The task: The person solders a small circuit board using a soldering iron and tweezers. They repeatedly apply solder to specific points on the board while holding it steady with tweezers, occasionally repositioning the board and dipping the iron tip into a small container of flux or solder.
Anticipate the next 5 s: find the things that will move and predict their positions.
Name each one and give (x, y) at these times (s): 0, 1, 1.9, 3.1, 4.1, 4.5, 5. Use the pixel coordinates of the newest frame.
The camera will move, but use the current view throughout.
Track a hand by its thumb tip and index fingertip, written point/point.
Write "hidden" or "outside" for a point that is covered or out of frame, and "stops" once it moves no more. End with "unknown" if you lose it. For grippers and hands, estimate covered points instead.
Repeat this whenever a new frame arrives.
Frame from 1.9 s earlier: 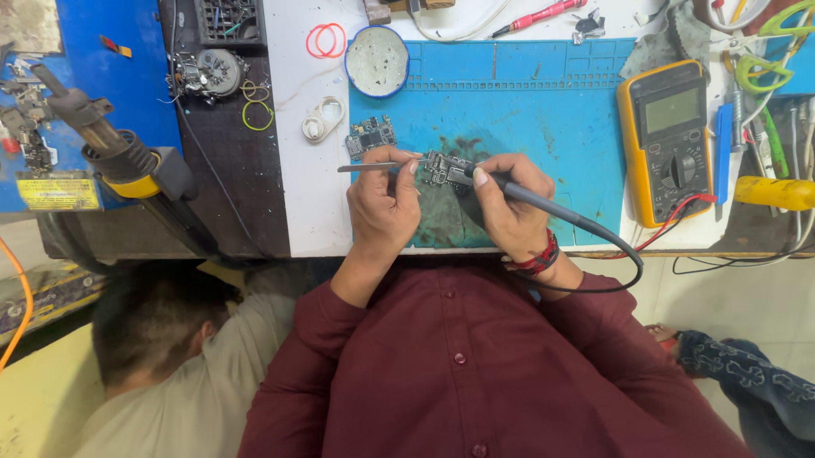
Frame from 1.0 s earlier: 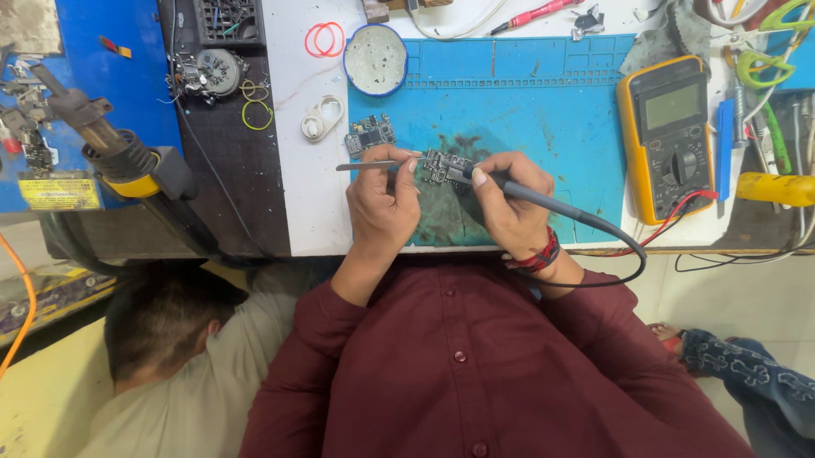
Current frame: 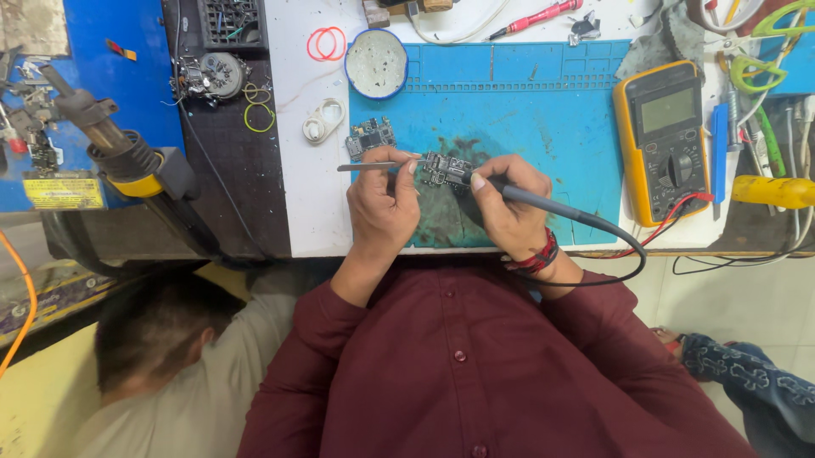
grey soldering iron: (513, 193) (468, 197) (463, 192) (508, 208) stops
metal tweezers: (378, 167) (355, 162) (355, 157) (390, 162) stops
small black circuit board with metal shield: (446, 172) (438, 177) (429, 170) (438, 172) stops
left hand: (413, 161)/(402, 157) (388, 156)/(375, 146) (388, 152)/(377, 142) (419, 161)/(412, 158) stops
right hand: (480, 175)/(483, 175) (452, 208)/(453, 160) (433, 196)/(444, 148) (474, 192)/(481, 187) stops

